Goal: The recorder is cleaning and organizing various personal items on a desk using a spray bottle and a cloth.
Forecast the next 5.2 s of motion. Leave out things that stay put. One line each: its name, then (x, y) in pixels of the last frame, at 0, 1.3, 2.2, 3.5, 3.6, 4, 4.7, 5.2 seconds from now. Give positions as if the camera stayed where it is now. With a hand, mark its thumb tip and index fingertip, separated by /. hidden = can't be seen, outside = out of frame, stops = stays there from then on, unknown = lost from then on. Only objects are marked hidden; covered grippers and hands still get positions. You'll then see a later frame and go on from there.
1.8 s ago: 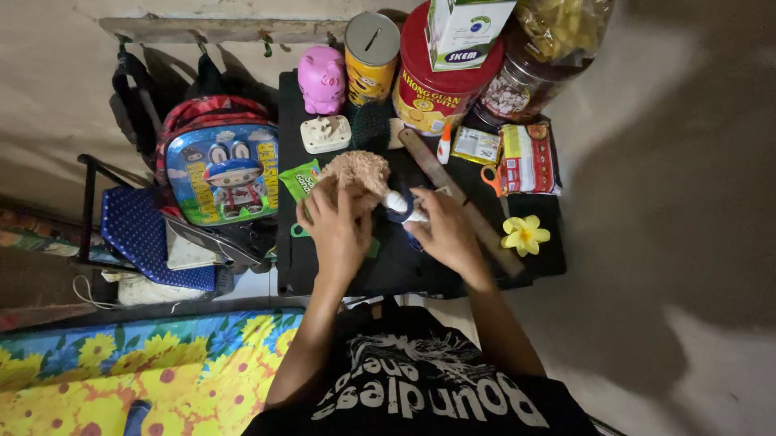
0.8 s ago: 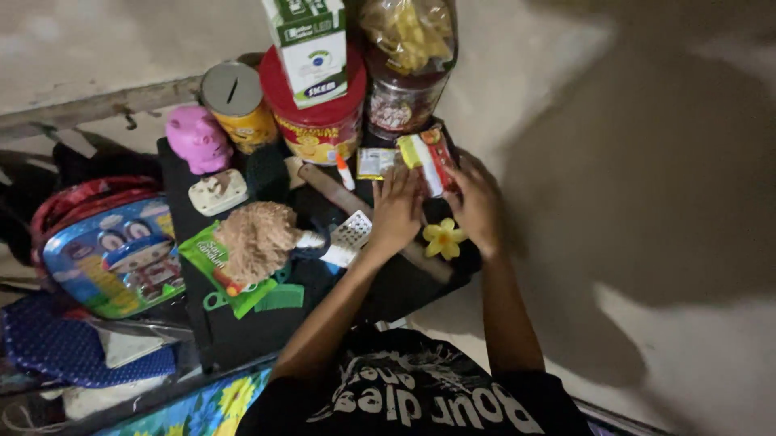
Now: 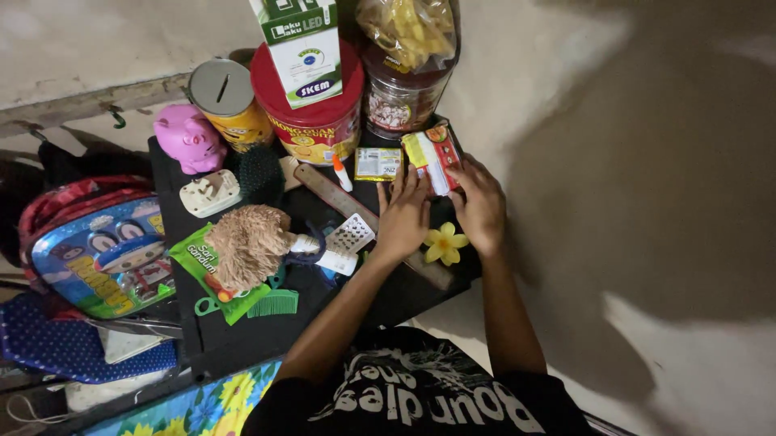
orange-handled scissors: (392, 201) (392, 201) hidden (339, 193) (340, 194) (295, 169) (222, 108) (214, 69)
red and white noodle packet: (434, 157) (429, 156) (417, 157) stops
small yellow sachet: (378, 163) (358, 161) (360, 152) stops
left hand: (427, 205)/(422, 173) (371, 201)/(369, 176) (369, 200)/(371, 180) (329, 204)/(332, 186) (324, 206)/(325, 184) (294, 199)/(279, 165) (235, 132)/(205, 110) (222, 101)/(200, 75)
right hand: (453, 194)/(451, 167) (383, 168)/(379, 163) (391, 205)/(394, 188) (358, 187)/(350, 172) (359, 189)/(354, 179) (321, 186)/(320, 174) (258, 127)/(250, 117) (246, 95)/(241, 87)

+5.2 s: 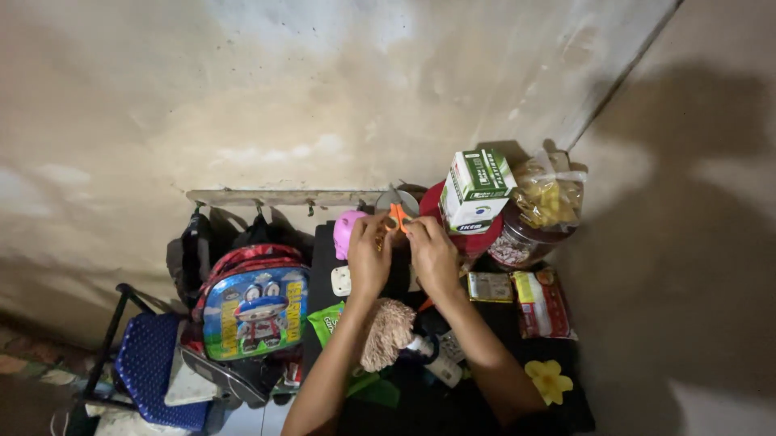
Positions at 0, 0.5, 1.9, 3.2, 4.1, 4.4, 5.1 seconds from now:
orange-handled scissors: (398, 212) (399, 207) (402, 237) stops
long metal ruler: (474, 375) (474, 375) (474, 375) (460, 363) (524, 364) (535, 368) (532, 374)
yellow flower hair clip: (548, 381) (548, 381) (536, 386) (451, 351) (460, 357) (492, 385) (511, 384)
left hand: (391, 231)/(385, 213) (391, 233)/(386, 210) (500, 397)/(502, 368) (443, 354)/(428, 322) (446, 357)/(430, 322) (481, 384)/(466, 349) (492, 372)/(476, 349)
right hand: (409, 233)/(409, 227) (416, 235)/(410, 224) (513, 403)/(521, 366) (461, 376)/(475, 352) (527, 368)/(527, 351) (544, 374)/(542, 358) (540, 378)/(532, 359)

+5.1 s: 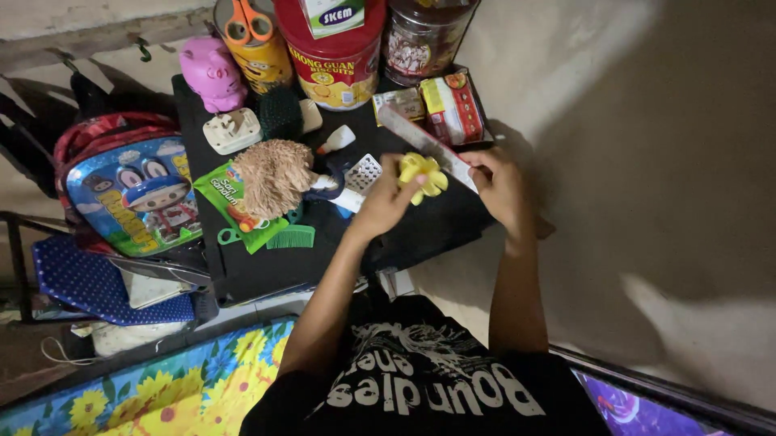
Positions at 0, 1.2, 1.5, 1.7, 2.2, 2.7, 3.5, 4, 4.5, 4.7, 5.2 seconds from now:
fluffy beige cloth with navy loop: (274, 177) (274, 177) (274, 177) (274, 177) (304, 161) (395, 101) (391, 130) (410, 129) (412, 119) (414, 128) (387, 149)
white spray bottle: (339, 195) (339, 195) (339, 195) (339, 195) (339, 195) (339, 195) (339, 195) (336, 188) (358, 204) (382, 201) (403, 166)
long metal ruler: (458, 166) (391, 157) (342, 155) (322, 152) (314, 145) stops
yellow flower hair clip: (422, 177) (325, 181) (296, 205) (272, 214) (290, 208) (342, 192) (324, 196) (314, 215) (301, 239) stops
left hand: (421, 177)/(405, 160) (328, 176)/(316, 169) (315, 191)/(303, 188) (306, 196)/(293, 195) (327, 196)/(314, 191) (383, 193)/(360, 176) (337, 198)/(328, 180) (362, 186)/(362, 163) (362, 154)/(353, 144) (340, 143)/(330, 141) (368, 146)/(365, 140)
right hand: (473, 170)/(464, 154) (420, 171)/(416, 151) (367, 160)/(362, 142) (351, 154)/(341, 138) (334, 159)/(341, 143) (420, 112)/(415, 103) (374, 171)/(386, 158) (373, 190)/(382, 144) (398, 209)/(393, 144) (423, 209)/(407, 155) (395, 178)/(422, 121)

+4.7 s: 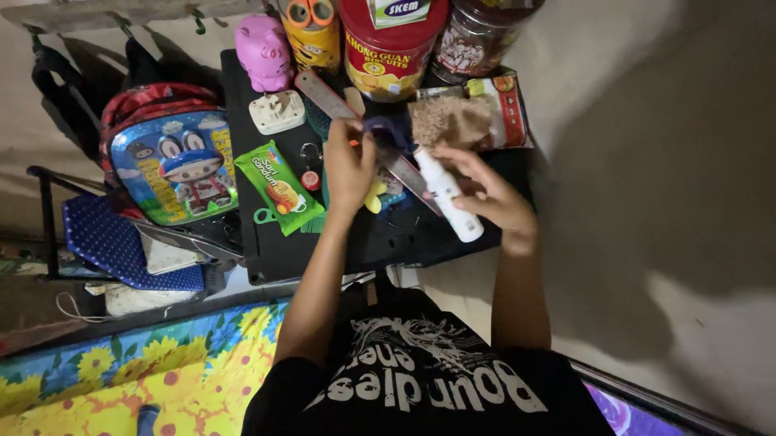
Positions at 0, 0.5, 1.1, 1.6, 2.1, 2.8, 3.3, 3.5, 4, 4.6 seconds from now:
fluffy beige cloth with navy loop: (446, 122) (417, 142) (419, 172) (370, 176) (356, 188) (394, 211) (381, 194) stops
white spray bottle: (449, 196) (449, 161) (459, 158) (409, 183) (381, 193) (457, 186) (465, 186) (464, 189) (463, 174) (465, 188)
left hand: (369, 132)/(359, 128) (398, 137)/(395, 131) (416, 167)/(423, 118) (350, 150)/(340, 114) (340, 162)/(327, 124) (400, 176)/(391, 151) (370, 171)/(341, 135) (369, 169)/(342, 133) (367, 170)/(342, 136) (361, 170)/(344, 137)
right hand: (450, 206)/(438, 149) (419, 173)/(454, 116) (440, 160)/(455, 111) (398, 190)/(407, 149) (375, 194)/(369, 142) (445, 180)/(454, 132) (444, 185)/(460, 136) (443, 186)/(459, 139) (453, 183)/(458, 138) (448, 184)/(459, 148)

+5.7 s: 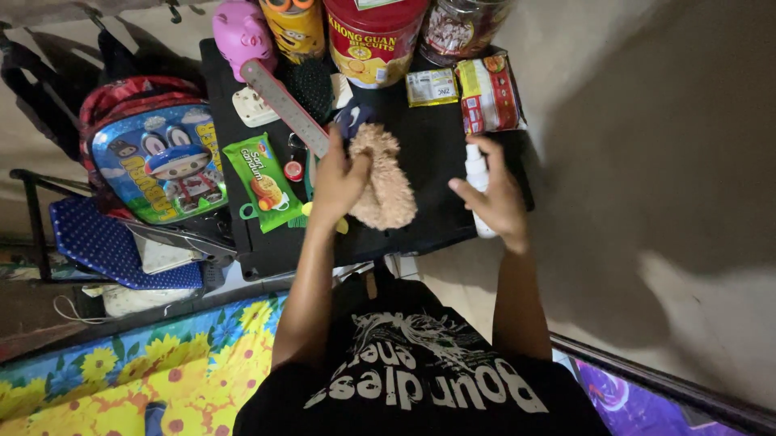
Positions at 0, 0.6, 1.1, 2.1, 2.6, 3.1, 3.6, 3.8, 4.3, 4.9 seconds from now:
fluffy beige cloth with navy loop: (382, 179) (432, 220) (433, 169) (427, 149) (429, 129) (421, 149) (423, 112) (414, 112) (404, 120) (410, 109)
white spray bottle: (479, 187) (441, 163) (370, 145) (386, 155) (381, 157) (373, 150) (373, 146) (360, 133) (356, 112) (357, 117)
left hand: (364, 157)/(333, 122) (432, 190)/(429, 139) (378, 175)/(373, 135) (401, 169)/(381, 161) (395, 173)/(371, 161) (388, 166)/(365, 155) (388, 161)/(363, 149) (377, 149)/(353, 128) (374, 129)/(351, 111) (375, 134)/(352, 121)
right hand: (453, 184)/(472, 140) (423, 153)/(455, 102) (445, 153)/(460, 121) (407, 175)/(410, 156) (413, 149)/(417, 116) (403, 169)/(404, 158) (412, 125)/(411, 113) (413, 135)/(405, 111) (389, 154)/(390, 141) (401, 141)/(399, 118)

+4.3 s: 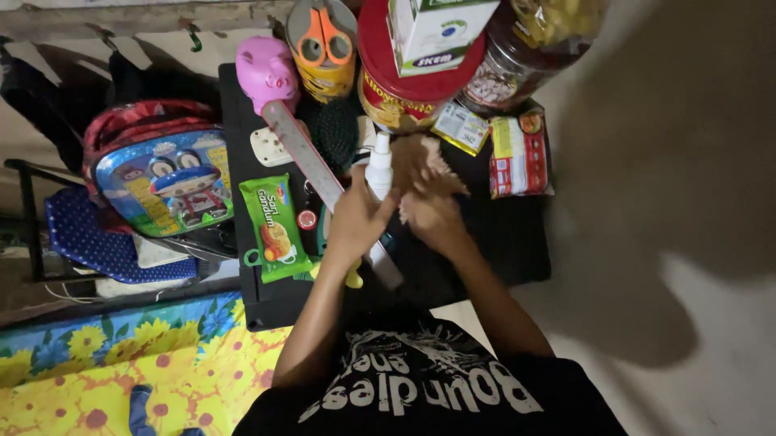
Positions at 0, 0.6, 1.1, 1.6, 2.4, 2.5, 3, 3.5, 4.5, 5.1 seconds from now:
fluffy beige cloth with navy loop: (424, 170) (432, 165) (433, 206) (428, 216) (426, 201) (430, 190) (408, 171) (432, 211) (482, 237) (429, 265)
white spray bottle: (380, 172) (380, 173) (377, 180) (371, 202) (370, 206) (369, 207) (367, 202) (373, 205) (406, 215) (403, 215)
left hand: (397, 191)/(374, 170) (396, 193)/(374, 176) (394, 202)/(372, 185) (391, 224)/(374, 208) (389, 225)/(374, 209) (388, 225)/(372, 208) (387, 221)/(369, 206) (391, 223)/(376, 205) (424, 234)/(412, 214) (423, 237)/(413, 210)
right hand: (406, 201)/(409, 189) (420, 195)/(421, 173) (425, 228)/(419, 209) (460, 219)/(451, 188) (412, 219)/(414, 191) (418, 208)/(421, 183) (394, 194)/(390, 156) (423, 230)/(423, 199) (464, 252)/(473, 223) (422, 257)/(436, 210)

